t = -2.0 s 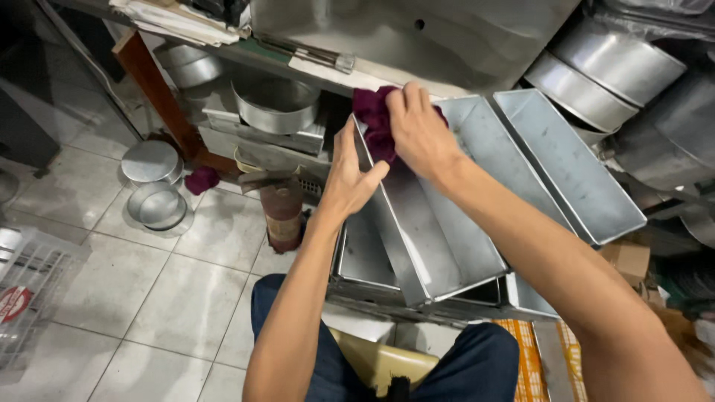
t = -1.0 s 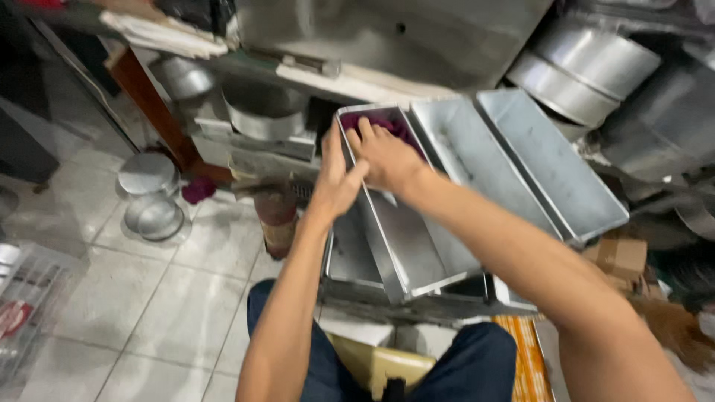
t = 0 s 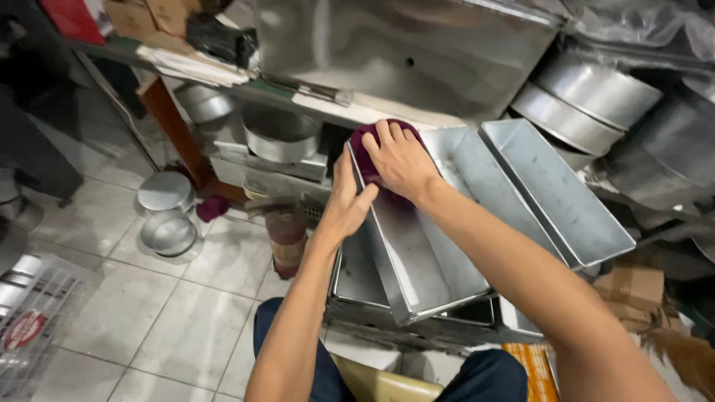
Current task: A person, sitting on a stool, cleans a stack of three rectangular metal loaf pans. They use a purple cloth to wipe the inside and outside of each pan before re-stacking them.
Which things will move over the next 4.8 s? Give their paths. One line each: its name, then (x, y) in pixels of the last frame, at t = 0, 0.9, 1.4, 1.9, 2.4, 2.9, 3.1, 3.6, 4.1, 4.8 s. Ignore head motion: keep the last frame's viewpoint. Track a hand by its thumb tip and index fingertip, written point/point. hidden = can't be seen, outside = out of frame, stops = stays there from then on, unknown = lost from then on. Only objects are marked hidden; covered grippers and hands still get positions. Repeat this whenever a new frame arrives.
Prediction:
metal three-loaf strapped pan: (489, 210) (502, 203) (550, 130) (517, 162) (507, 186) (498, 172) (507, 181) (501, 180) (514, 182) (513, 181)
purple cloth: (378, 147) (529, 222) (577, 186) (547, 146) (612, 227) (469, 240) (462, 245) (411, 246) (415, 240) (423, 248)
left hand: (374, 189)/(349, 141) (396, 199)/(366, 169) (378, 187)/(342, 131) (390, 225)/(356, 134) (402, 205)/(385, 160) (400, 207)/(378, 162) (406, 211)/(380, 162) (406, 214)/(382, 164) (414, 215)/(388, 161) (413, 213)/(390, 161)
right hand: (377, 161)/(375, 137) (528, 224)/(560, 196) (562, 190)/(635, 157) (565, 159)/(563, 104) (593, 236)/(685, 218) (485, 232)/(494, 199) (465, 234)/(477, 207) (378, 253)/(397, 252) (414, 244)/(421, 239) (405, 270)/(397, 255)

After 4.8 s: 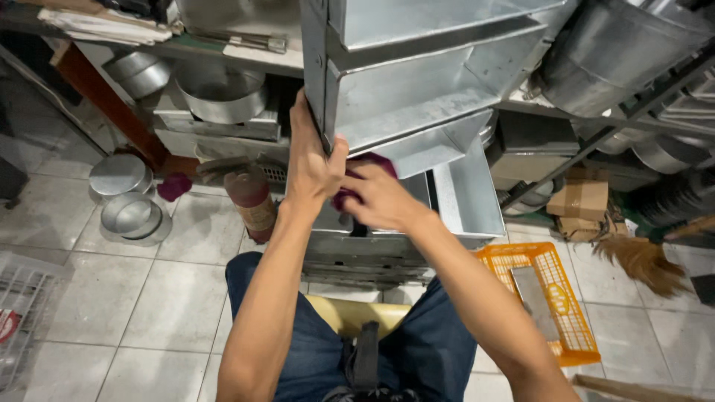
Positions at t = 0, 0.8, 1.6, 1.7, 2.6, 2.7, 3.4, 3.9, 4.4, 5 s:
metal three-loaf strapped pan: (425, 89) (424, 87) (477, 39) (531, 67) (492, 82) (483, 74) (476, 70) (475, 76) (476, 70) (490, 73)
purple cloth: (363, 176) (357, 184) (374, 181) (373, 191) (354, 190) (349, 199) (353, 205) (354, 207) (390, 162) (479, 144)
left hand: (338, 137)/(307, 87) (338, 138)/(306, 86) outside unknown
right hand: (349, 200)/(340, 188) (346, 197)/(338, 178) (390, 178)/(374, 154) (387, 174)/(379, 155) (347, 172)/(346, 158) (346, 179)/(344, 164) (354, 196)/(362, 188) (356, 194)/(350, 187) (344, 170)/(351, 151) (469, 154)/(473, 132)

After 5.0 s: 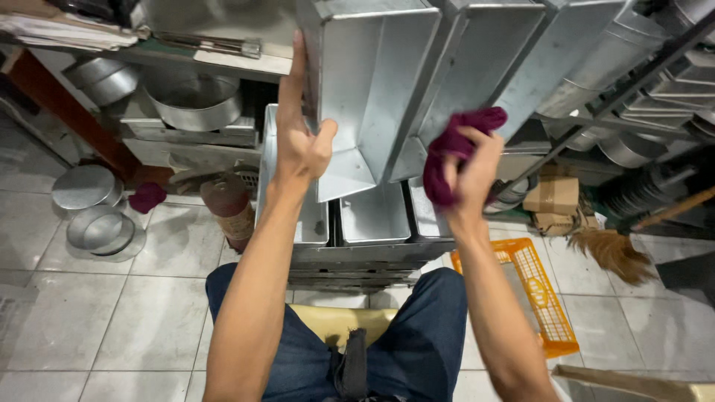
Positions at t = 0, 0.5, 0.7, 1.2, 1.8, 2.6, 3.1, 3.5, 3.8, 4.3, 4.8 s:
metal three-loaf strapped pan: (464, 84) (460, 79) (445, 71) (359, 104) (338, 134) (338, 132) (339, 132) (339, 132) (340, 131) (376, 74) (428, 128)
purple cloth: (456, 151) (399, 191) (445, 186) (466, 198) (436, 202) (435, 178) (404, 201) (431, 188) (418, 213) (394, 183) (410, 194)
left hand: (326, 123)/(293, 38) (325, 122)/(294, 35) (315, 94)/(281, 7) (209, 70)/(203, 68) (256, 85)/(234, 65) (375, 229)/(356, 211) (367, 219)/(357, 207) (372, 230)/(353, 212) (371, 231)/(355, 212) (320, 125)/(304, 156) (312, 132)/(291, 149)
right hand: (446, 161)/(449, 139) (400, 172)/(408, 176) (472, 183)/(470, 185) (469, 221)/(465, 192) (430, 219)/(417, 197) (402, 188)/(405, 199) (390, 208)/(413, 214) (441, 174)/(441, 178) (417, 240)/(416, 213) (397, 206)/(402, 182) (430, 194)/(422, 178)

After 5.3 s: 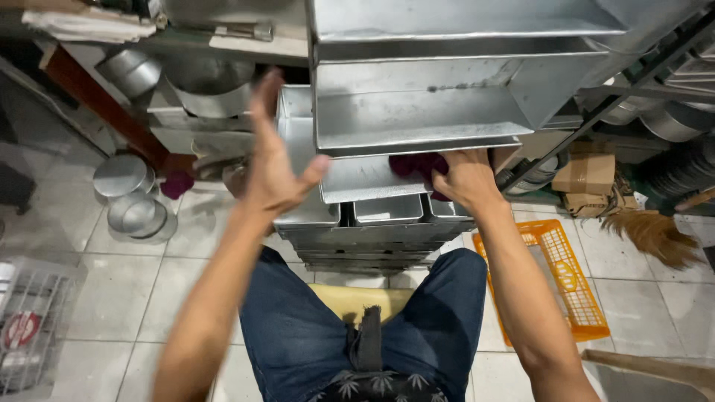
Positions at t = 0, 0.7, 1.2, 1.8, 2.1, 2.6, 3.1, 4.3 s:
metal three-loaf strapped pan: (436, 98) (436, 101) (440, 100) (437, 95) (442, 94) (434, 98) (431, 89) (374, 84)
purple cloth: (420, 170) (362, 183) (368, 186) (377, 173) (437, 173) (364, 181) (387, 186) (443, 151)
left hand: (329, 152)/(281, 78) (343, 138)/(296, 84) (344, 134)/(296, 84) (344, 136)/(294, 87) (346, 138)/(297, 87) (353, 140)/(301, 83) (352, 135)/(299, 86) (294, 68)/(281, 94)
right hand: (435, 168)/(438, 149) (362, 179)/(356, 165) (352, 191)/(356, 173) (370, 175)/(361, 164) (418, 159)/(429, 152) (358, 187)/(359, 174) (360, 197)/(363, 183) (430, 227)/(422, 181)

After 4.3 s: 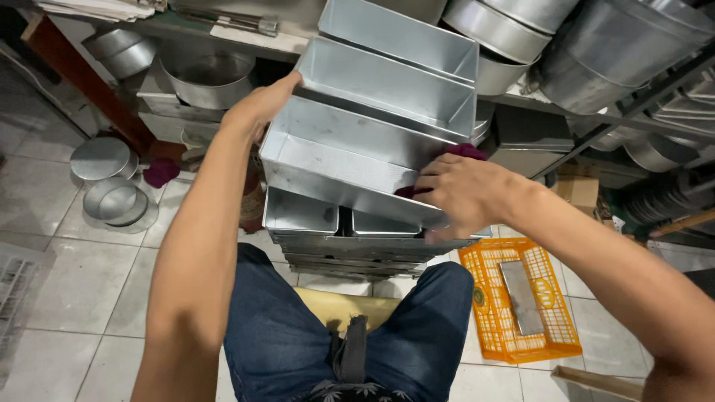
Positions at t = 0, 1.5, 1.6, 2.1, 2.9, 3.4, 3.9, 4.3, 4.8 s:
metal three-loaf strapped pan: (382, 98) (353, 74) (352, 72) (365, 77) (359, 82) (360, 87) (376, 52) (482, 0) (373, 113)
purple cloth: (445, 171) (322, 98) (314, 95) (420, 116) (389, 108) (380, 196) (469, 127) (641, 154) (507, 132)
left hand: (302, 76)/(285, 99) (277, 132)/(272, 77) (279, 133)/(267, 75) (284, 136)/(281, 105) (280, 133)/(277, 112) (269, 126)/(251, 93) (239, 92)/(235, 68) (288, 63)/outside (250, 151)/(230, 153)
right hand: (427, 246)/(421, 199) (329, 126)/(307, 94) (312, 127)/(290, 97) (435, 140)/(410, 114) (390, 153)/(382, 155) (347, 211)/(368, 174) (492, 94)/(502, 114) (618, 112)/(612, 92) (506, 121)/(494, 127)

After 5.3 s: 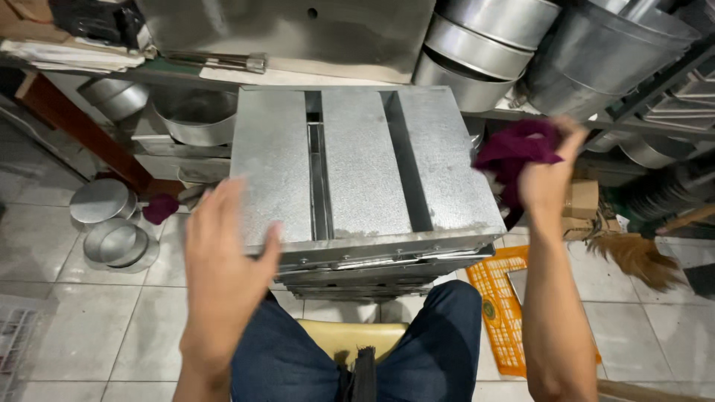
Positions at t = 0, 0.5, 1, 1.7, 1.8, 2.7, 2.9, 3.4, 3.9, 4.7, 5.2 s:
purple cloth: (516, 156) (398, 121) (397, 135) (401, 111) (401, 114) (397, 102) (407, 128) (420, 170) (414, 121) (391, 95) (435, 210)
left hand: (284, 227)/(248, 180) (405, 261)/(404, 189) (400, 261)/(398, 185) (400, 261)/(392, 182) (401, 261)/(393, 182) (400, 260)/(392, 183) (401, 260)/(392, 181) (401, 263)/(395, 189) (402, 262)/(395, 182) (399, 264)/(391, 185) (404, 268)/(393, 183)
right hand: (537, 142)/(552, 122) (398, 145)/(396, 110) (416, 164)/(404, 136) (407, 114)/(408, 86) (424, 128)/(411, 111) (408, 105)/(410, 80) (422, 152)/(412, 128) (437, 180)/(422, 154) (430, 145)/(416, 122) (393, 99)/(399, 82) (458, 200)/(440, 207)

